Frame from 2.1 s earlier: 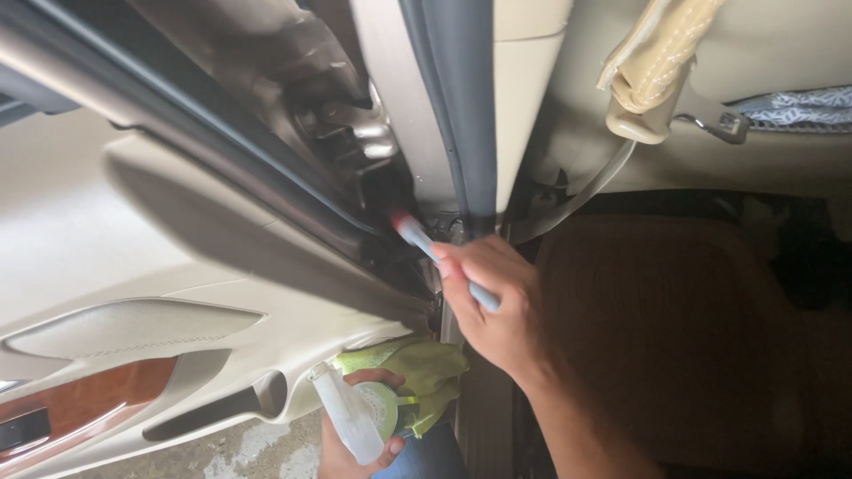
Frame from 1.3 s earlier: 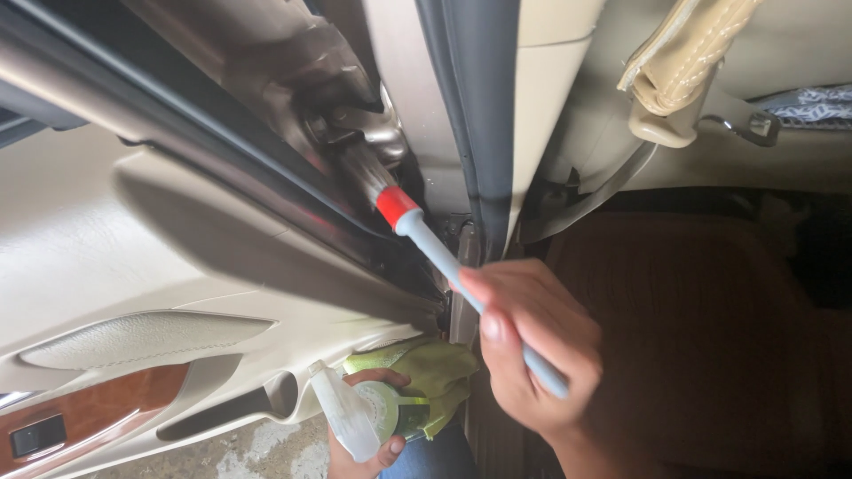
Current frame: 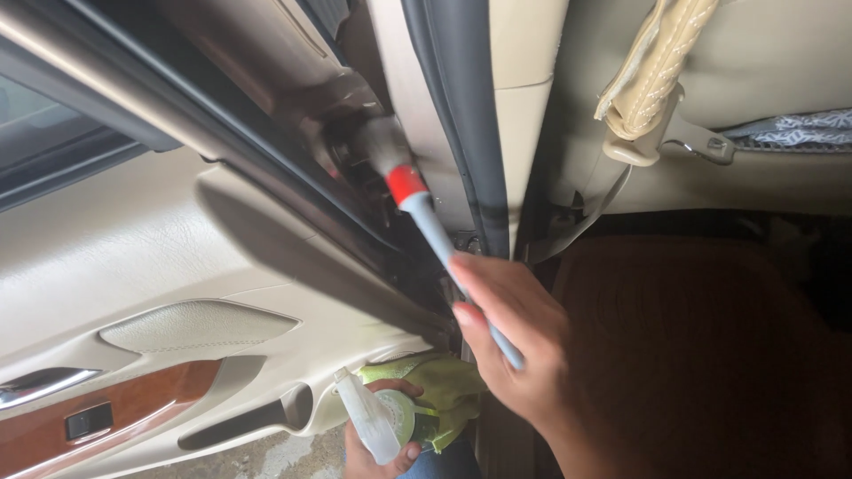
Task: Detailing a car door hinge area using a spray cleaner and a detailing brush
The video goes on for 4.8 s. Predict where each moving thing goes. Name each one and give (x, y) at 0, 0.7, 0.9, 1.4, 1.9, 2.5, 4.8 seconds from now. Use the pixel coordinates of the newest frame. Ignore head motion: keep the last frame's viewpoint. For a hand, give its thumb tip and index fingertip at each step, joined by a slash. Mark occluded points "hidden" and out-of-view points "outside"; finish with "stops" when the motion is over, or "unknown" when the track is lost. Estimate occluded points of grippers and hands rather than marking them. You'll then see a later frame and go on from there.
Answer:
grey detailing brush with red collar: (437, 237) (402, 237) (438, 308) (542, 278) (576, 267) (561, 328) (491, 284)
spray bottle of green cleaner: (382, 416) (405, 423) (402, 414) (401, 433) (445, 354) (463, 346) (515, 318)
left hand: (418, 448)/(407, 391) (441, 454)/(413, 396) (435, 440)/(397, 374) (434, 441)/(395, 363) (482, 366)/(453, 292) (502, 378)/(464, 277) outside
right hand: (466, 316)/(458, 272) (431, 295)/(423, 252) (467, 344)/(453, 307) (640, 295)/(582, 277) (677, 280)/(617, 268) (544, 330)/(521, 318) (509, 364)/(512, 284)

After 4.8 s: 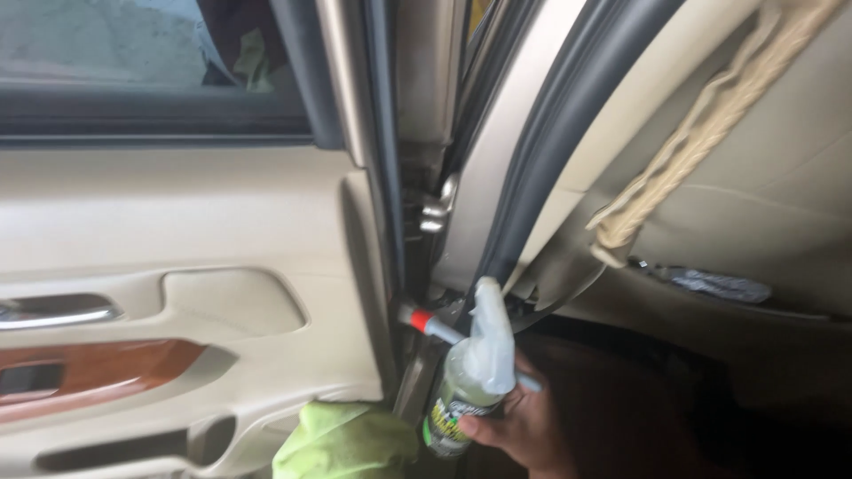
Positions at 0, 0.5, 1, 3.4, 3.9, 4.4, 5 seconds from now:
grey detailing brush with red collar: (459, 341) (464, 363) (462, 351) (435, 342) (439, 339) (436, 335) (409, 356)
spray bottle of green cleaner: (474, 375) (424, 361) (446, 376) (445, 378) (452, 373) (446, 370) (412, 408)
left hand: outside (657, 176)/(650, 174) (508, 197)/(513, 187) unknown
right hand: (463, 415)/(474, 346) (438, 415)/(443, 343) (439, 419)/(448, 350) (432, 424)/(454, 351) (434, 421)/(459, 348) (435, 418)/(454, 345) (434, 454)/(430, 382)

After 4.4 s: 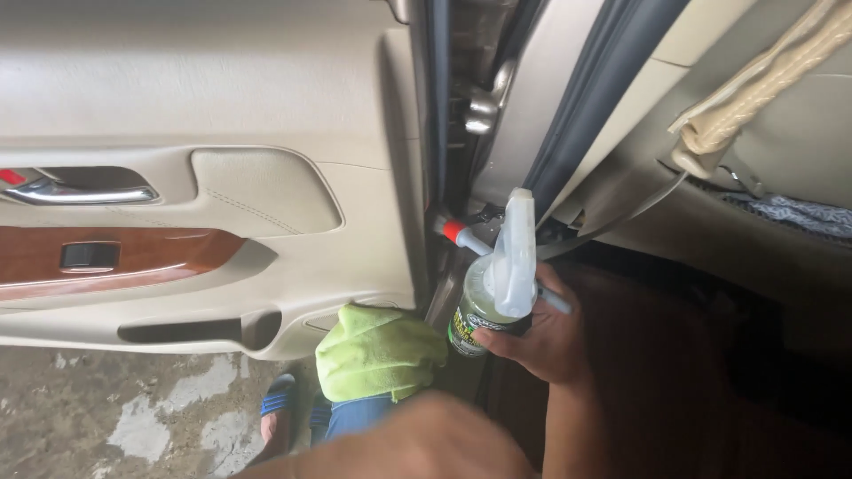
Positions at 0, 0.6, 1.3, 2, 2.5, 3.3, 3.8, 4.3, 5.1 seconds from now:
grey detailing brush with red collar: (489, 254) (463, 270) (555, 259) (581, 275) (585, 214) (530, 188) (554, 164) (527, 172) (531, 169)
spray bottle of green cleaner: (495, 290) (461, 321) (463, 310) (499, 255) (428, 334) (386, 344) (387, 338) (384, 337) (380, 334)
right hand: (480, 334)/(506, 267) (483, 365)/(482, 299) (611, 290)/(582, 279) (624, 308)/(607, 294) (601, 282)/(604, 239) (555, 221)/(546, 198) (559, 232)/(568, 194) (529, 231)/(536, 192) (552, 239)/(551, 193)

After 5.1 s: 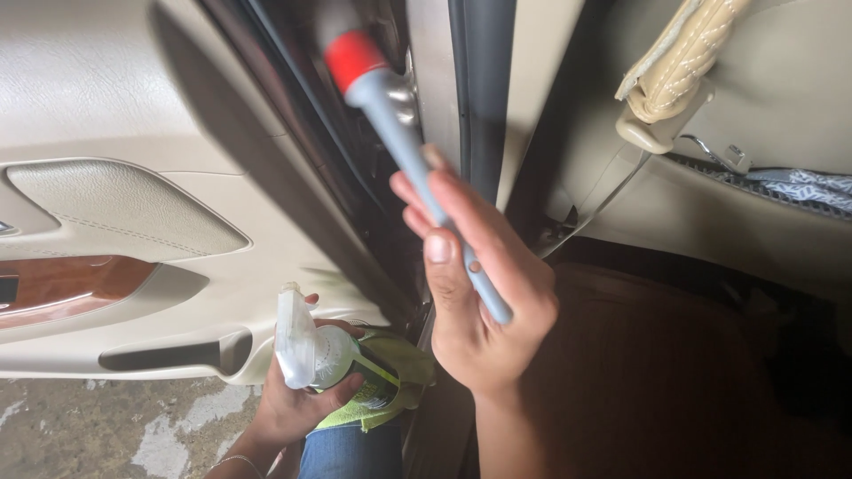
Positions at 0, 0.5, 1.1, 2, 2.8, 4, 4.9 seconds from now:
grey detailing brush with red collar: (405, 153) (417, 152) (437, 147) (409, 150) (414, 151) (415, 145) (376, 170)
left hand: (362, 381)/(317, 301) (361, 377)/(332, 313) (356, 376)/(312, 301) (352, 372)/(307, 302) stops
right hand: (439, 241)/(441, 182) (440, 235)/(442, 182) (469, 242)/(474, 179) (415, 238)/(421, 188) (407, 265)/(405, 218) (411, 261)/(405, 217) (398, 263)/(387, 213)

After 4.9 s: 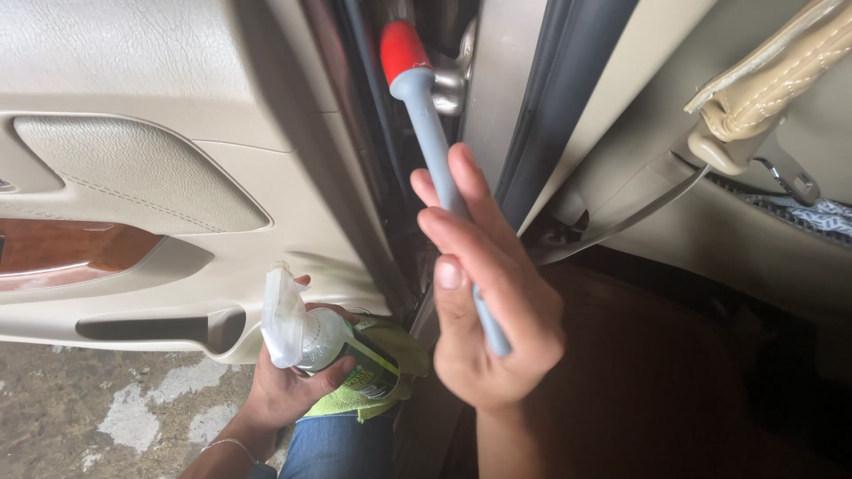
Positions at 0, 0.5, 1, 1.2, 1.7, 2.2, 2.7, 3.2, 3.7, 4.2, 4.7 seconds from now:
grey detailing brush with red collar: (438, 160) (485, 128) (483, 134) (452, 150) (491, 117) (510, 136) (452, 147) (487, 136) (619, 180) (640, 193) (582, 180)
spray bottle of green cleaner: (319, 338) (324, 341) (327, 340) (325, 340) (324, 338) (325, 337) (323, 334) (322, 335) (366, 344) (437, 240) (430, 291)
left hand: (355, 363)/(313, 288) (357, 365)/(315, 288) (359, 363)/(315, 282) (359, 364)/(313, 284) (358, 364)/(312, 281) (359, 363)/(313, 279) (355, 362)/(310, 278) (356, 361)/(311, 281) (394, 379)/(351, 277) (464, 299)/(420, 168) (464, 337)/(411, 210)
right hand: (454, 263)/(442, 207) (485, 234)/(491, 180) (481, 238)/(484, 192) (480, 254)/(470, 191) (505, 231)/(496, 189) (520, 227)/(512, 188) (484, 253)/(469, 214) (492, 235)/(484, 196) (745, 270)/(713, 220) (757, 285)/(733, 241) (645, 249)/(643, 203)

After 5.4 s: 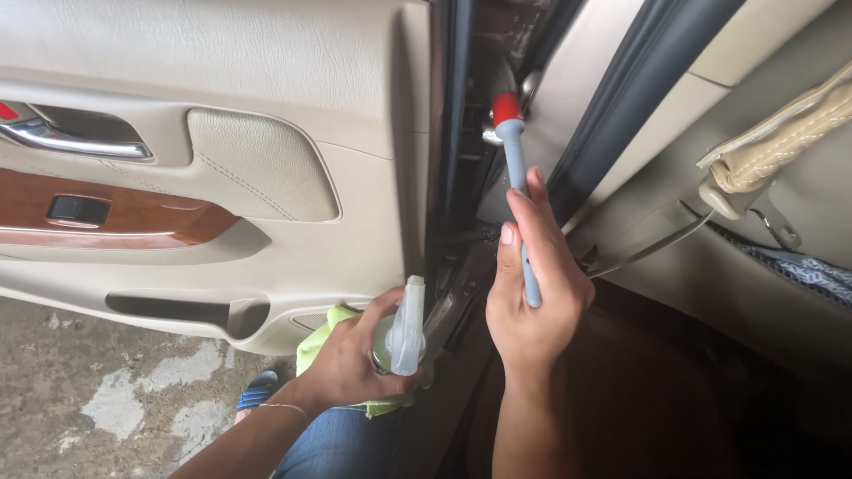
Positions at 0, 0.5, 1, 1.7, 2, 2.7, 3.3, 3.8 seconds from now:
grey detailing brush with red collar: (516, 177) (548, 188) (517, 190) (514, 186) (511, 180) (527, 207) (508, 207) (529, 214)
spray bottle of green cleaner: (399, 339) (395, 337) (396, 333) (393, 334) (392, 332) (389, 334) (387, 332) (379, 334)
left hand: (418, 380)/(405, 292) (417, 375)/(402, 287) (416, 372)/(402, 284) (413, 371)/(396, 310) (412, 372)/(396, 309) (409, 371)/(393, 309) (407, 370)/(391, 311) (402, 369)/(385, 310)
right hand: (516, 232)/(520, 201) (548, 251)/(546, 212) (524, 250)/(520, 213) (521, 240)/(518, 207) (520, 244)/(513, 209) (544, 245)/(539, 222) (529, 243)/(525, 222) (529, 246)/(526, 223)

